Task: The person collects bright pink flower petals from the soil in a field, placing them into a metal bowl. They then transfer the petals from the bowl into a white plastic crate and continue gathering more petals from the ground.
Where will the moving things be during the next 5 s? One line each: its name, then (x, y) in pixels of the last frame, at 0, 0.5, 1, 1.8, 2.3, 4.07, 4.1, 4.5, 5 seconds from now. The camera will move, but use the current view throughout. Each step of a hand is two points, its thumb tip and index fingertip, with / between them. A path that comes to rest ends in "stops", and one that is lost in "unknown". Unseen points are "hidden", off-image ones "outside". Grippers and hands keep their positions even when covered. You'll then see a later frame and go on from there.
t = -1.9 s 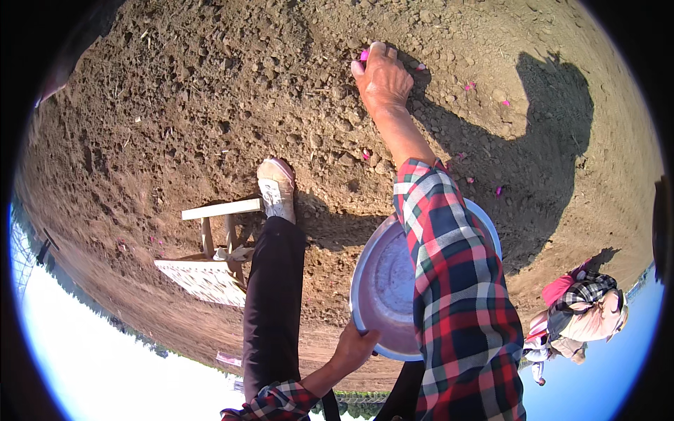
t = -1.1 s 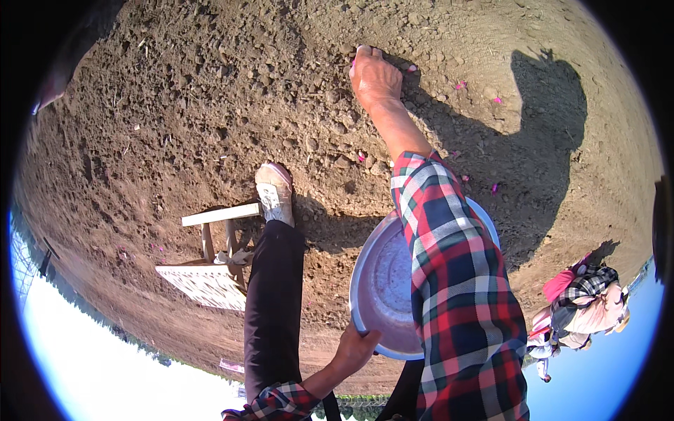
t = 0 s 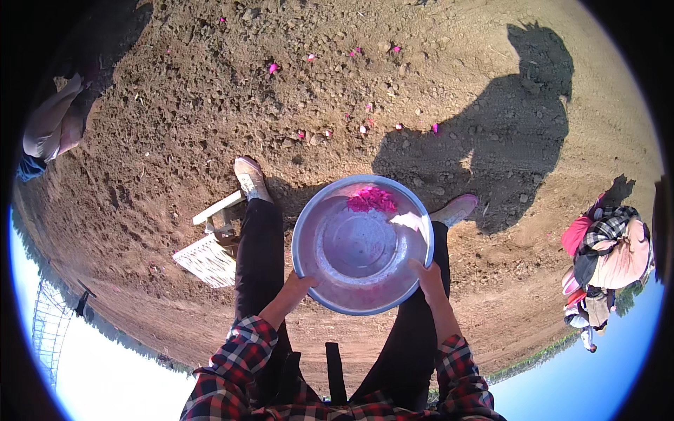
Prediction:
metal bowl: (363, 244) (352, 251) (347, 255) (361, 258) (367, 261) (349, 251) (349, 251) (348, 249) (345, 270)
left hand: (316, 279)/(317, 273) (255, 125)/(256, 97) (286, 117)/(286, 89) (359, 123)/(368, 98) (387, 143)/(397, 125) (260, 65)/(265, 42) (255, 64)/(258, 40) (273, 98)/(274, 72) (367, 159)/(380, 142)
right hand: (411, 263)/(410, 259) (400, 263)/(401, 253) (397, 270)/(401, 248) (404, 272)/(410, 248) (407, 271)/(409, 249) (405, 267)/(407, 244) (405, 267)/(407, 244) (403, 266)/(405, 243) (387, 281)/(389, 255)

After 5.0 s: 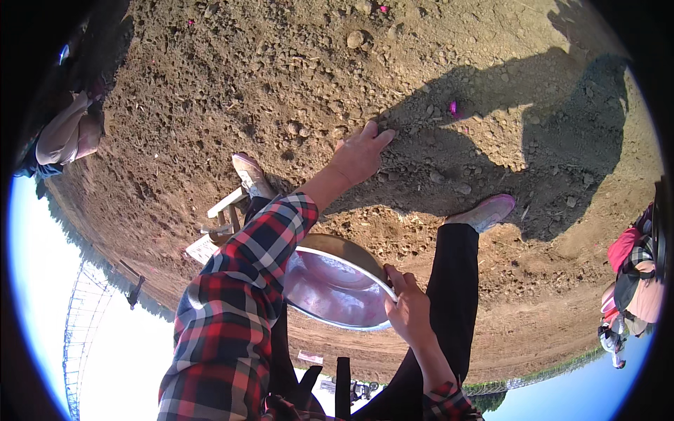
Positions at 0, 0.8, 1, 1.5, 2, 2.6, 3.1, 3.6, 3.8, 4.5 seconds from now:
metal bowl: (335, 282) (344, 295) (351, 305) (334, 278) (545, 401) outside outside outside outside outside
left hand: (370, 149)/(386, 128) (378, 179)/(376, 158) (426, 201)/(433, 177) (225, 241)/(230, 201) (246, 336)/(246, 285) (224, 412)/(223, 378) outside outside outside outside/(494, 416)
right hand: (385, 298)/(390, 268) (383, 305)/(384, 276) (382, 304)/(380, 279) (393, 279)/(395, 254) (538, 401)/(553, 372) outside/(467, 412) outside outside outside outside

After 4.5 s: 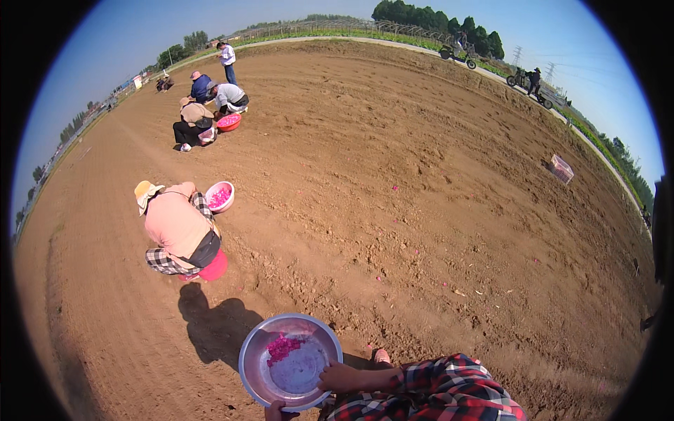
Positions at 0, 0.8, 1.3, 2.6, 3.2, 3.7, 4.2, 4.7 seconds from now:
metal bowl: (291, 362) (330, 344) (325, 351) (362, 270) (404, 229) (452, 190) (478, 171) (496, 179)
left hand: (278, 403)/(284, 401) (282, 398)/(283, 393) (277, 410)/(278, 405) (267, 380)/(266, 378) (321, 219)/(318, 219) (353, 227)/(348, 228) (377, 177)/(373, 181) (444, 145)/(441, 147)
right hand: (330, 389)/(327, 387) (343, 376)/(343, 374) (338, 382)/(336, 379) (363, 297)/(364, 294) (397, 241)/(397, 240) (447, 198)/(446, 198) (472, 176)/(473, 177) (491, 178)/(492, 181)

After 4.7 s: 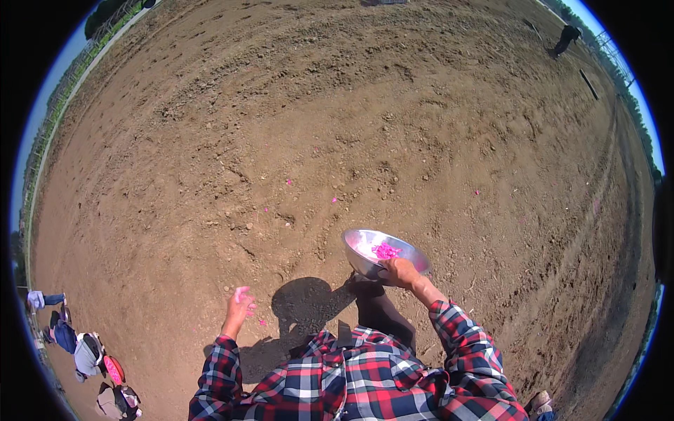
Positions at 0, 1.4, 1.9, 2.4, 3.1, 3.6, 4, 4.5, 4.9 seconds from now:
metal bowl: (385, 256) (393, 38) (415, 25) (456, 51) (461, 31) (453, 15) (454, 7) outside outside
left hand: (250, 298)/(248, 289) (290, 84)/(285, 90) (303, 58)/(300, 64) (343, 27)/(339, 33) (371, 6)/(368, 10) (376, 17)/(373, 20) outside (402, 4)/(398, 8) outside
right hand: (379, 275)/(382, 268) (403, 39)/(400, 43) (427, 25)/(424, 29) (462, 48)/(460, 50) (467, 28)/(465, 32) (462, 14)/(460, 16) (461, 5)/(459, 7) outside outside

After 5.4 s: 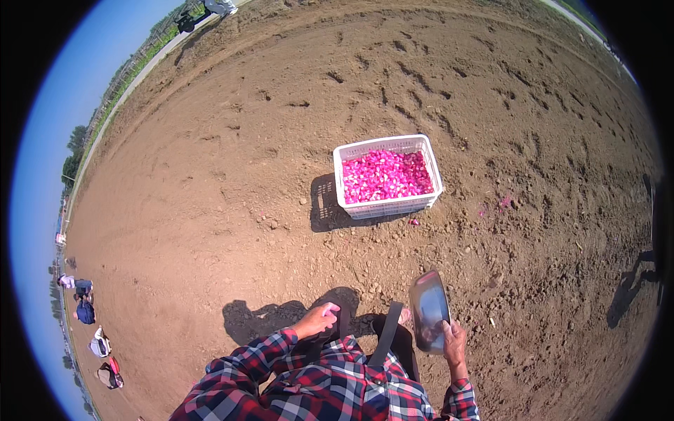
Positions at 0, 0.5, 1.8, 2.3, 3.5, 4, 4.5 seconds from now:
metal bowl: (430, 313) (427, 284) (336, 168) (360, 161) stops
left hand: (335, 318)/(338, 311) (396, 260)/(388, 255) (307, 175)/(311, 169) (329, 175)/(329, 160) (325, 181)/(320, 184) stops
right hand: (444, 323)/(437, 326) (433, 307)/(436, 308) (364, 205)/(368, 209) (385, 189)/(390, 188) (409, 169)/(411, 165) (372, 178)/(375, 180) (410, 171)/(411, 167)

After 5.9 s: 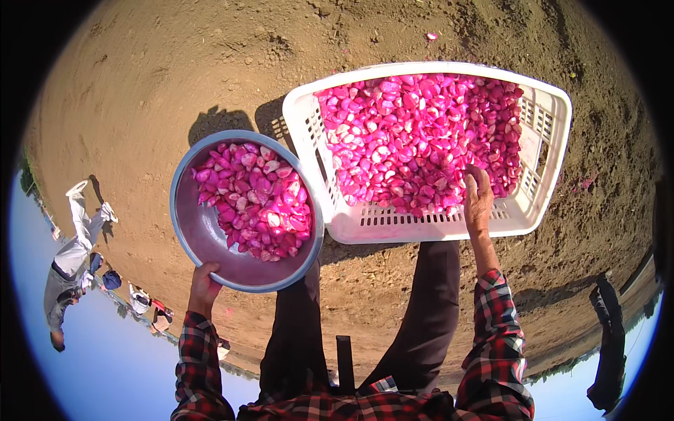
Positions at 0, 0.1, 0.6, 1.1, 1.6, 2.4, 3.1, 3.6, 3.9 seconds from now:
metal bowl: (246, 210) (228, 202) (257, 157) stops
handful of pink cloves: hidden hidden hidden hidden (443, 179) (423, 190) (245, 164) hidden hidden
left hand: (218, 264)/(219, 250) (207, 254)/(211, 243) (248, 205)/(243, 197) (362, 198)/(357, 162) (435, 160)/(410, 132) (415, 181)/(405, 161) (239, 181)/(233, 175) (374, 146)/(345, 113) (383, 120)/(350, 95)
right hand: (469, 177)/(469, 169) (471, 171)/(476, 164) (481, 167)/(489, 154) (483, 154)/(490, 147) (458, 157)/(458, 145) (440, 170)/(430, 159) (269, 175)/(277, 160) (505, 121)/(509, 115) (462, 111)/(470, 105)

